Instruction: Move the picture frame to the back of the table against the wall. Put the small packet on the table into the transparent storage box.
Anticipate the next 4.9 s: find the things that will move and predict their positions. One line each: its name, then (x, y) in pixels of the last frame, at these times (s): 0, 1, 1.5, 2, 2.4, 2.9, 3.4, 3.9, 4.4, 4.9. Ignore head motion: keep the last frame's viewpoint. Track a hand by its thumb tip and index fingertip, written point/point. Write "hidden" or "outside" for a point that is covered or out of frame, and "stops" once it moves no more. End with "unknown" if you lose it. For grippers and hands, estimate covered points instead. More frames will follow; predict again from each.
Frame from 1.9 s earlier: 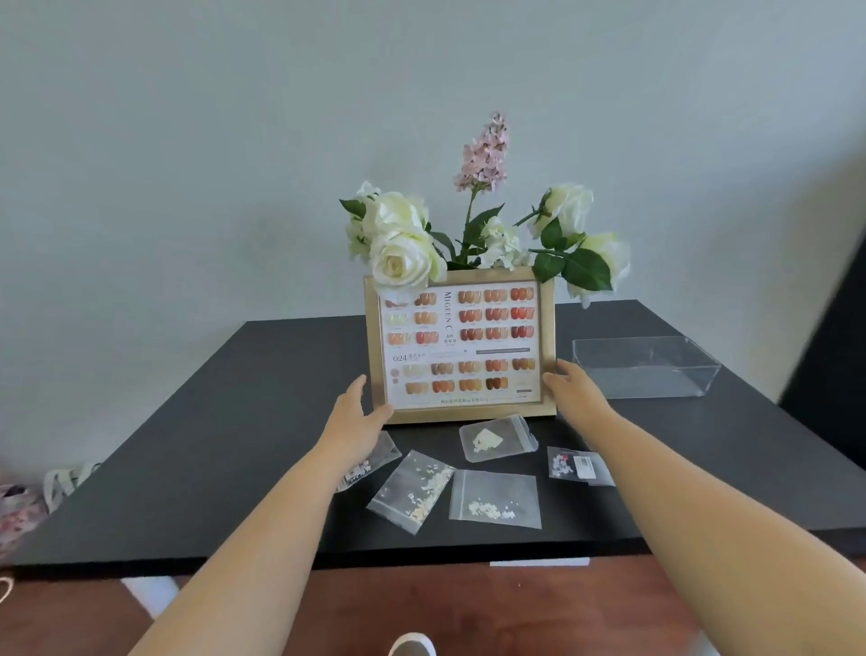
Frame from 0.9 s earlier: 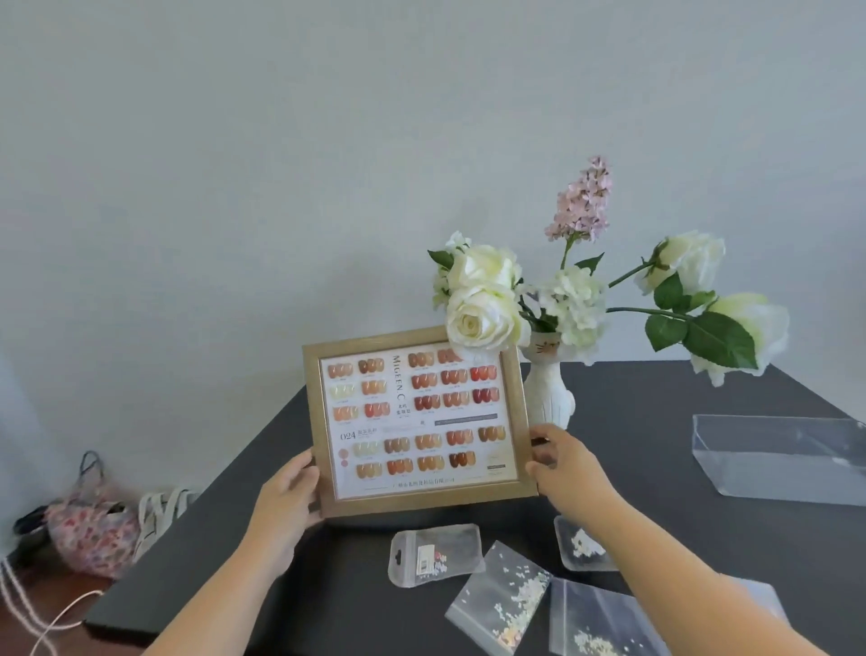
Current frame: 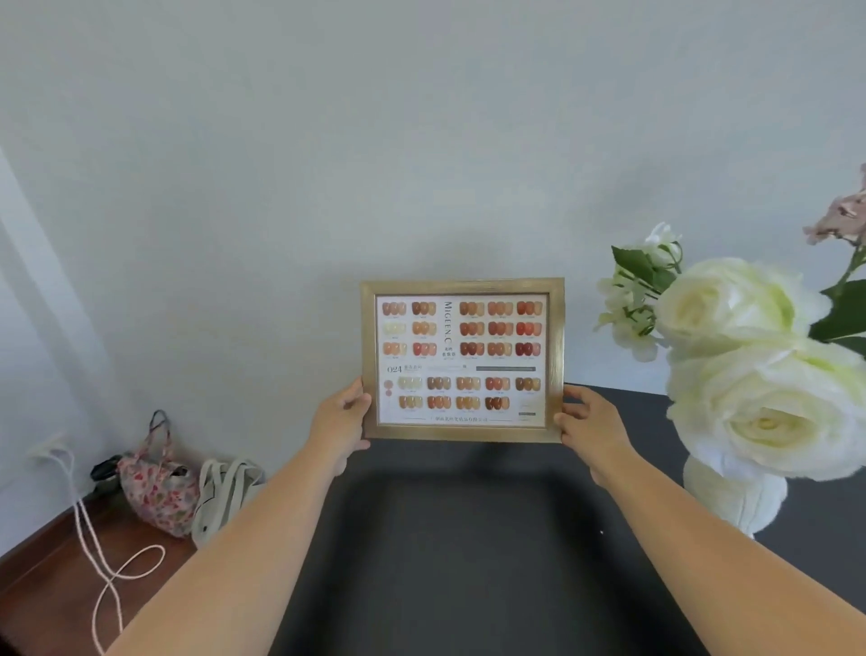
wooden picture frame with nail color chart: (463, 360) (494, 349) stops
clear rounded packet with hang hole and barcode: outside outside outside outside outside outside (691, 637) outside outside outside
left hand: (370, 391)/(368, 375) (411, 371)/(408, 357) (427, 410)/(400, 382) (480, 465)/(487, 453) (502, 496)/(509, 487) outside/(591, 619) (685, 636)/(713, 619) outside outside outside
right hand: (557, 416)/(558, 391) (572, 404)/(574, 381) (584, 422)/(585, 396) (592, 450)/(578, 442) (622, 541)/(601, 523) outside/(713, 624) outside outside outside outside

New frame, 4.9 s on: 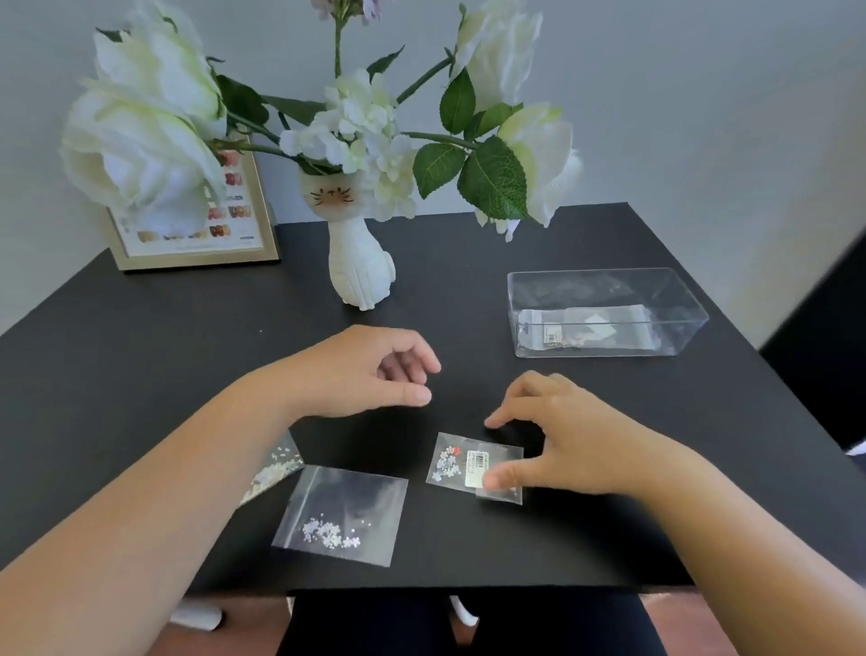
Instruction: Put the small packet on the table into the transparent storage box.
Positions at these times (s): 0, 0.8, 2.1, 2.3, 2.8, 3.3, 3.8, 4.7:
small packet of flower charms with barcode: (475, 468) (526, 379) hidden hidden hidden hidden hidden hidden
zip bag of white sequins: (341, 514) (384, 432) hidden hidden hidden hidden hidden hidden
zip bag of colorful sequins: (271, 468) (271, 468) (271, 468) (271, 468) (244, 476) (315, 450) (562, 306) (597, 311)
left hand: (433, 396)/(442, 372) (402, 451)/(402, 417) (560, 284)/(569, 269) (491, 326)/(505, 301) (274, 509)/(271, 424) (334, 465)/(310, 436) (549, 310)/(586, 290) (575, 295)/(606, 264)
right hand: (487, 482)/(478, 422) (551, 385)/(537, 390) (669, 305)/(645, 296) (642, 310)/(623, 302) (603, 330)/(588, 317) (604, 330)/(591, 317) (636, 321)/(625, 297) (675, 309)/(689, 276)

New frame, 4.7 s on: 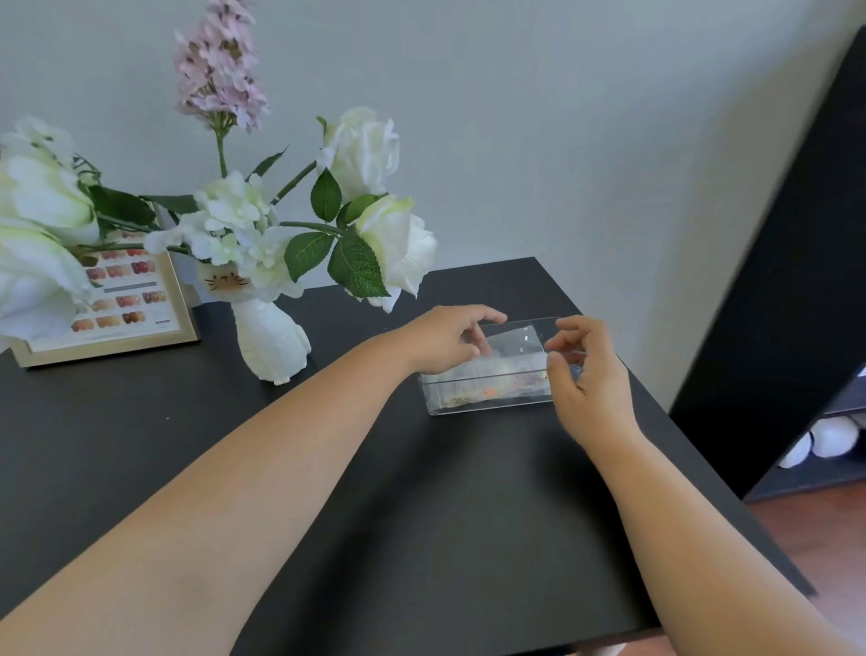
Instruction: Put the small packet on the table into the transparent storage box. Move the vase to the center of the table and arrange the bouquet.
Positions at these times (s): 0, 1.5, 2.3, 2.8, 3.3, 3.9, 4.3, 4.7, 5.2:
white cat-shaped vase: (262, 327) (262, 327) (255, 317) (267, 290) (274, 279) (226, 273) stops
bouquet of white roses and pink lilac: (216, 214) (216, 214) (214, 210) (236, 191) (248, 183) (137, 159) (162, 147) (191, 145) (176, 149)
left hand: (474, 349)/(500, 318) (324, 399)/(327, 382) (243, 339)/(234, 315) (253, 305)/(250, 286) (262, 294)/(261, 277) (127, 241)/(20, 200) (161, 181)/(132, 144) (193, 187)/(182, 150) (195, 209)/(180, 163)
right hand: (553, 357)/(555, 326) (443, 419)/(418, 410) (266, 348)/(290, 312) (283, 315)/(307, 283) (287, 301)/(305, 272) (315, 214)/(388, 191) (242, 109)/(250, 68) (212, 103)/(219, 75) (206, 121)/(217, 105)

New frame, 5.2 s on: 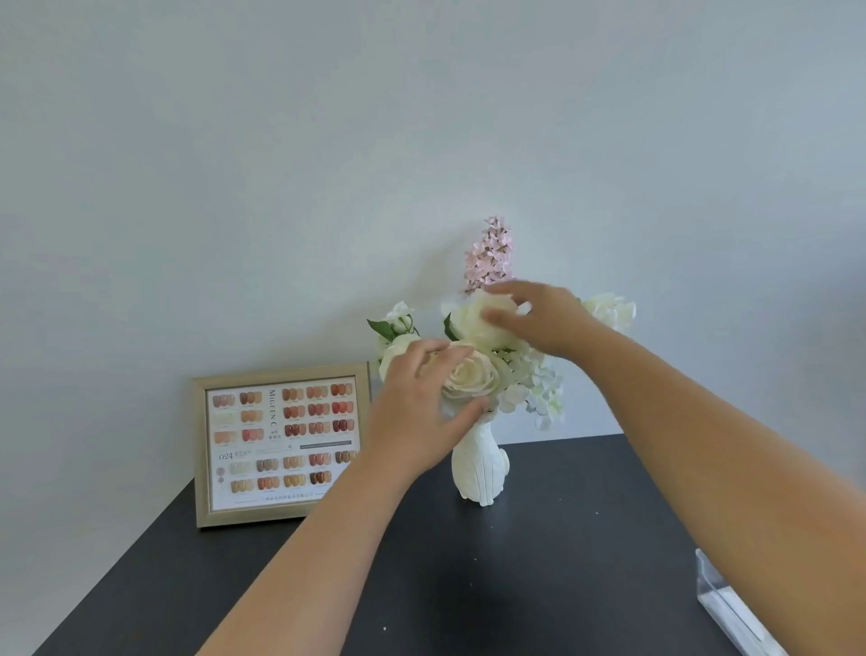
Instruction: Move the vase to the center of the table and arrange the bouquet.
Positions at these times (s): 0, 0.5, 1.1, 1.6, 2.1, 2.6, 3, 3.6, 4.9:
left hand: (481, 393)/(469, 349) (415, 357)/(410, 332) (416, 330)/(413, 323) (422, 318)/(417, 315) (451, 297)/(440, 303) (455, 322)/(442, 339) (458, 329)/(424, 316) (437, 300)/(427, 277) (420, 330)/(407, 306)
right hand: (486, 310)/(485, 293) (565, 320)/(568, 302) (544, 336)/(532, 331) (530, 344)/(525, 328) (536, 347)/(527, 334) (538, 344)/(528, 332) (544, 342)/(538, 321) (555, 289)/(554, 280) (469, 300)/(476, 293)

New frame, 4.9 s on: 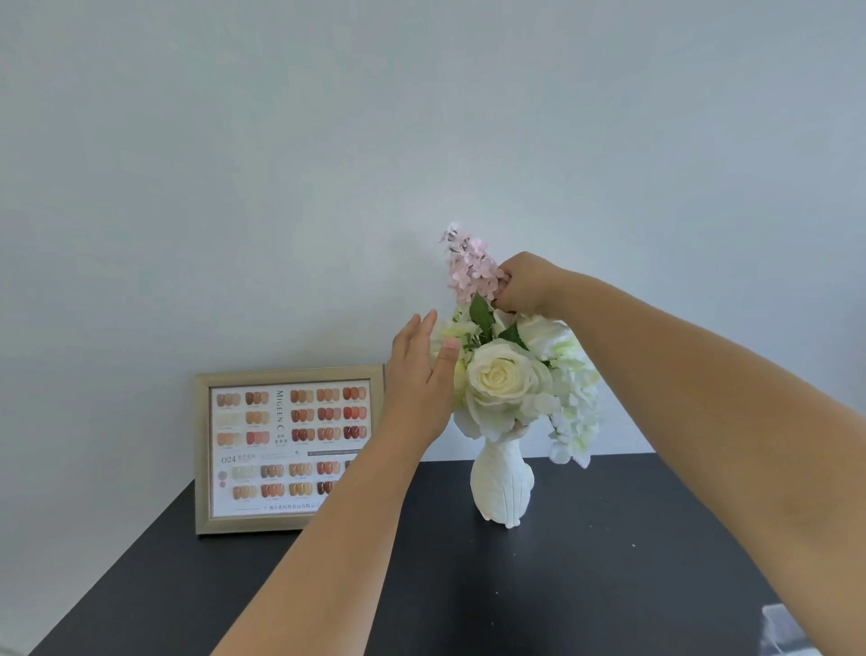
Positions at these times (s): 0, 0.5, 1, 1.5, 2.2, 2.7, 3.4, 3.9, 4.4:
bouquet of white roses and pink lilac: (503, 352) (506, 350) (506, 348) (506, 347) (506, 348) (502, 349) (502, 347) (502, 344) (479, 345)
left hand: (447, 335)/(433, 307) (448, 340)/(434, 311) (455, 365)/(413, 330) (494, 423)/(495, 400) (513, 416)/(491, 352) (478, 414)/(469, 359) (446, 406)/(410, 361) (454, 479)/(446, 475) (468, 470)/(462, 467)
right hand: (501, 301)/(510, 294) (511, 305)/(515, 296) (591, 310)/(587, 286) (550, 405)/(560, 378) (545, 379)/(550, 399) (588, 340)/(582, 321) (577, 381)/(552, 368) (565, 458)/(553, 456) (518, 469)/(500, 454)

